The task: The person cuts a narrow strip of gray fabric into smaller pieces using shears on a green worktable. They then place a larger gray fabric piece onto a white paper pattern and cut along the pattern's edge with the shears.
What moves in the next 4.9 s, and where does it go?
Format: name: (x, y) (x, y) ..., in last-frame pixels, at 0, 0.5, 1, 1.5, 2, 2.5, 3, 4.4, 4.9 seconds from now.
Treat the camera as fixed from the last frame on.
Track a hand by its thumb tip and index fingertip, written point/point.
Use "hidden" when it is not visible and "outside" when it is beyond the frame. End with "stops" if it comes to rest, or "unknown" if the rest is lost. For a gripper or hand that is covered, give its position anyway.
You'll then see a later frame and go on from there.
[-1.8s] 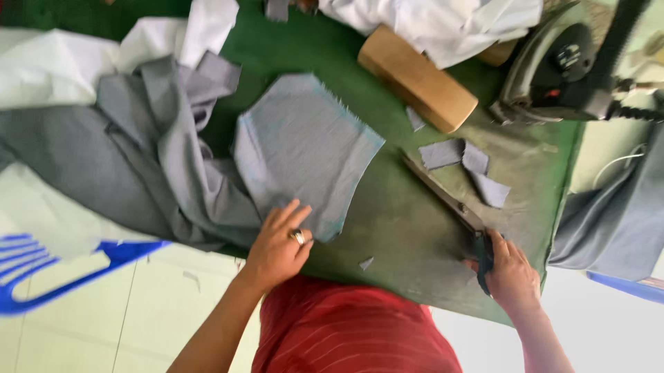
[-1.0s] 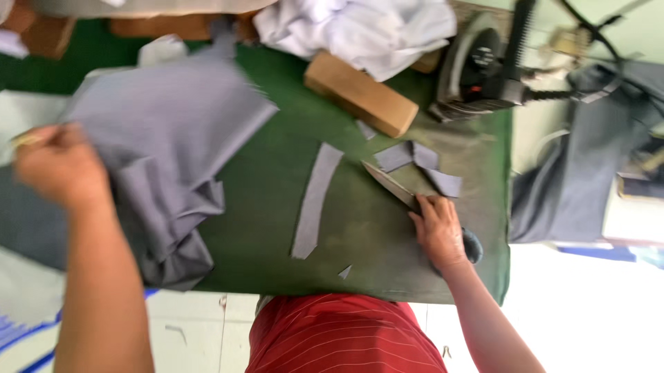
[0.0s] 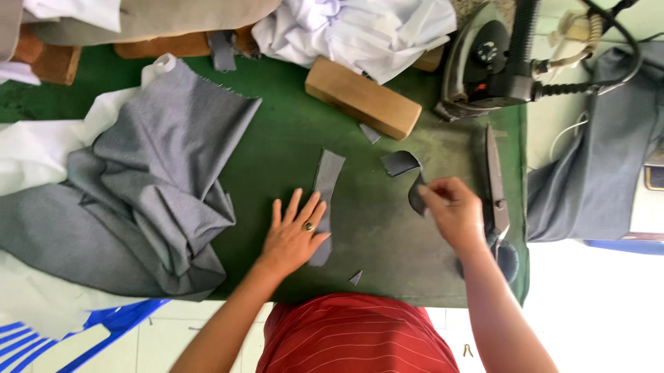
gray fabric strip with pointed end: (325, 202) (325, 204) (330, 200) (334, 255) (337, 257) (329, 253) (348, 226) (358, 223) (359, 223)
gray fabric strip: (413, 174) (459, 220) (433, 241) (355, 228) (358, 230) (351, 228) (347, 224) (356, 221) (357, 221)
left hand: (328, 236)/(324, 204) (352, 324)/(368, 301) (333, 235)/(338, 206) (297, 238)/(294, 243) (307, 203)/(301, 201) (295, 230)/(287, 229) (300, 209)/(290, 194) (300, 218)/(290, 201) (295, 214)/(287, 199)
right hand: (422, 192)/(430, 189) (477, 210)/(482, 217) (439, 236)/(442, 238) (378, 228)/(385, 221) (404, 266)/(407, 261) (367, 287)/(374, 283) (391, 248)/(404, 241) (409, 235)/(430, 217) (410, 236)/(430, 218)

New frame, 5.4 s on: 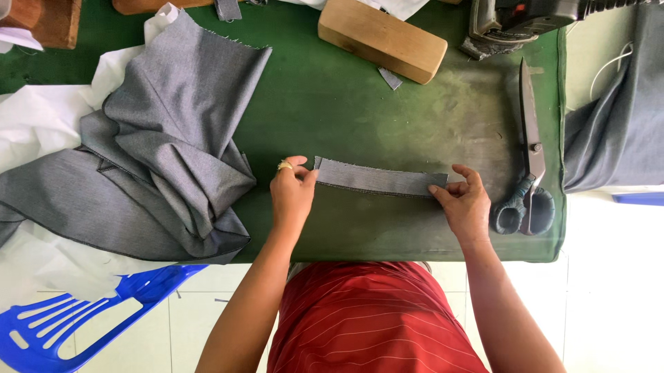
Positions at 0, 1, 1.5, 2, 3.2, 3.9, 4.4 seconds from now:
large tailor's shears: (533, 152) (533, 152) (533, 152) (533, 152) (540, 152) (451, 300) (431, 262)
left hand: (312, 171)/(305, 161) (319, 170)/(314, 171) (318, 171)/(313, 171) (320, 172)/(313, 171) (400, 211)/(406, 193) (428, 235)/(429, 190) (425, 235)/(428, 190)
right hand: (434, 189)/(455, 169) (436, 189)/(457, 168) (459, 182)/(470, 170) (438, 193)/(458, 184) (515, 213)/(549, 179) (446, 372)/(452, 343) (408, 308)/(411, 298)

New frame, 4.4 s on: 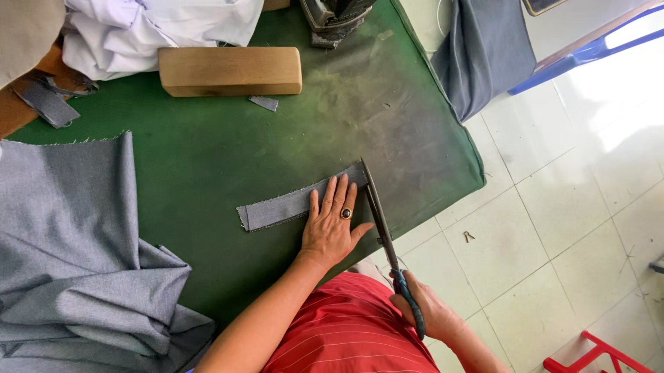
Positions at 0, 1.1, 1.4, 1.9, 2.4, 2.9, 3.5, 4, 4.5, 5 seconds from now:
large tailor's shears: (388, 246) (394, 248) (408, 239) (431, 178) (436, 181) (437, 174) (392, 108) stops
gray fabric strip with pointed end: (302, 202) (303, 201) (304, 201) (305, 200) (307, 197) (306, 197) (305, 197) (304, 197) (297, 207) (288, 187)
gray fabric strip: (300, 202) (301, 201) (302, 201) (303, 200) (305, 198) (303, 198) (303, 197) (302, 197) (295, 207) (288, 187)
left hand: (371, 224)/(353, 184) (372, 223)/(354, 184) (373, 223)/(355, 184) (377, 205)/(333, 184) (377, 202)/(333, 181) (376, 202)/(333, 181) (349, 208)/(346, 201) (355, 184)/(356, 195) (355, 209)/(353, 205) (297, 247)/(295, 247)
right hand: (391, 295)/(390, 283) (400, 297)/(398, 288) (427, 294)/(420, 285) (484, 192)/(471, 193) (475, 201)/(469, 192) (479, 192)/(467, 185) (424, 141)/(419, 124) (474, 217)/(471, 213) (255, 217)/(229, 210) (293, 146)/(292, 130)

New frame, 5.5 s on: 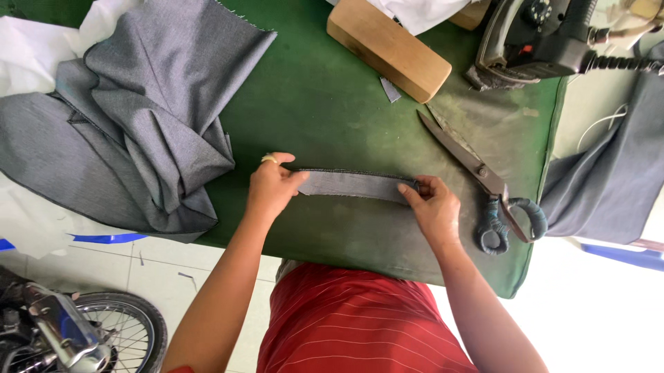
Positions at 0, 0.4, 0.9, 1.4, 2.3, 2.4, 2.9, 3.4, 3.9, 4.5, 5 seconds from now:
large tailor's shears: (485, 174) (485, 174) (485, 174) (485, 174) (485, 174) (485, 174) (485, 174) (488, 176) (485, 182) (395, 301) (394, 268)
gray fabric strip with pointed end: (355, 184) (353, 185) (364, 186) (364, 186) (349, 183) (348, 183) (363, 185) (354, 186) (358, 186) (403, 193) (402, 195)
gray fabric strip: (356, 181) (354, 182) (365, 183) (365, 183) (350, 180) (348, 180) (364, 184) (356, 185) (359, 184) (406, 192) (402, 194)
left hand: (306, 176)/(294, 161) (297, 178)/(289, 165) (322, 186)/(323, 186) (322, 183)/(327, 179) (301, 177)/(301, 175) (300, 177)/(300, 175) (343, 184)/(338, 188) (384, 193)/(383, 197) (410, 226)/(408, 179) (396, 220)/(417, 178) (395, 220)/(418, 176)
right hand: (400, 188)/(418, 182) (402, 193)/(418, 177) (406, 187)/(417, 177) (410, 182)/(415, 179) (375, 211)/(380, 186) (375, 211)/(380, 186) (445, 200)/(447, 181) (491, 226)/(499, 203) (489, 251)/(506, 208) (366, 351)/(367, 361) (366, 306)/(369, 308)

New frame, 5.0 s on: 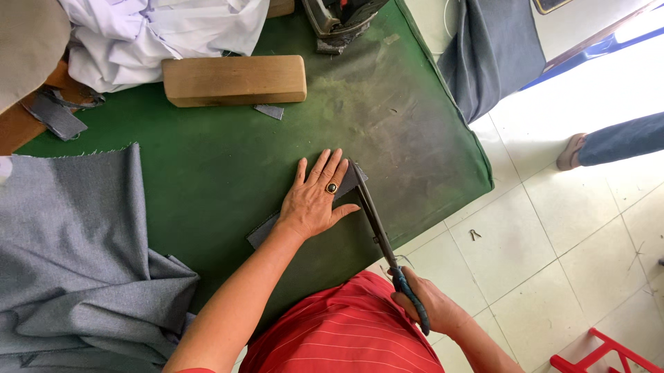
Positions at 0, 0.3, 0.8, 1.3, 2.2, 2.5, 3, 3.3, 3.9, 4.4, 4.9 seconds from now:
large tailor's shears: (386, 247) (390, 242) (387, 247) (390, 246) (457, 248) (419, 170) (412, 140) (420, 137) stops
gray fabric strip with pointed end: (347, 182) (346, 182) (346, 182) (347, 183) (344, 186) (315, 199) (292, 218) (295, 215) (298, 217) (309, 217) (305, 219)
gray fabric strip: (347, 181) (346, 180) (346, 181) (347, 182) (344, 185) (314, 197) (291, 216) (294, 213) (298, 220) (309, 219) (305, 221)
left hand: (357, 207)/(346, 159) (358, 206)/(346, 159) (358, 208)/(346, 160) (358, 207)/(347, 160) (359, 211)/(349, 161) (312, 165)/(313, 154) (330, 172)/(330, 170) (339, 177)/(340, 170) (249, 200)/(211, 179) (255, 211)/(231, 191) (236, 216)/(232, 210)
right hand: (390, 292)/(394, 291) (399, 291)/(393, 284) (394, 296)/(392, 287) (398, 296)/(395, 291) (433, 294)/(441, 281) (424, 220)/(443, 190) (425, 187)/(430, 157) (380, 223)/(380, 207) (352, 229)/(351, 223) (360, 220)/(366, 209) (359, 220)/(367, 206)

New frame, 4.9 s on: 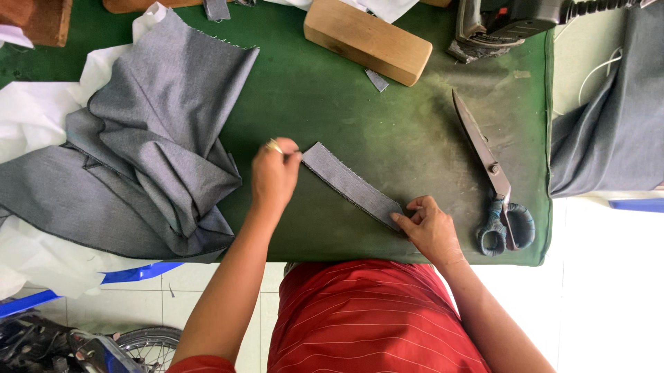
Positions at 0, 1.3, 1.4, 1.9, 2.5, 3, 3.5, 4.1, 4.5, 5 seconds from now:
large tailor's shears: (497, 173) (497, 173) (497, 173) (497, 173) (493, 174) (507, 193) (503, 267) (460, 247) (462, 251) (462, 253)
left hand: (296, 154)/(296, 146) (312, 158)/(311, 157) (311, 157)/(311, 157) (336, 182)/(328, 177) (383, 219)/(348, 184) (393, 222)/(353, 187) (391, 222)/(349, 186) (392, 223)/(349, 185) (391, 223)/(356, 185) (392, 223)/(357, 184)
right hand: (395, 219)/(409, 212) (398, 229)/(399, 223) (398, 230)/(400, 224) (398, 229)/(401, 223) (492, 238)/(514, 198) (503, 255)/(529, 250) (549, 315)/(567, 319) (502, 289)/(496, 276) (503, 292)/(505, 285) (517, 288)/(494, 294)

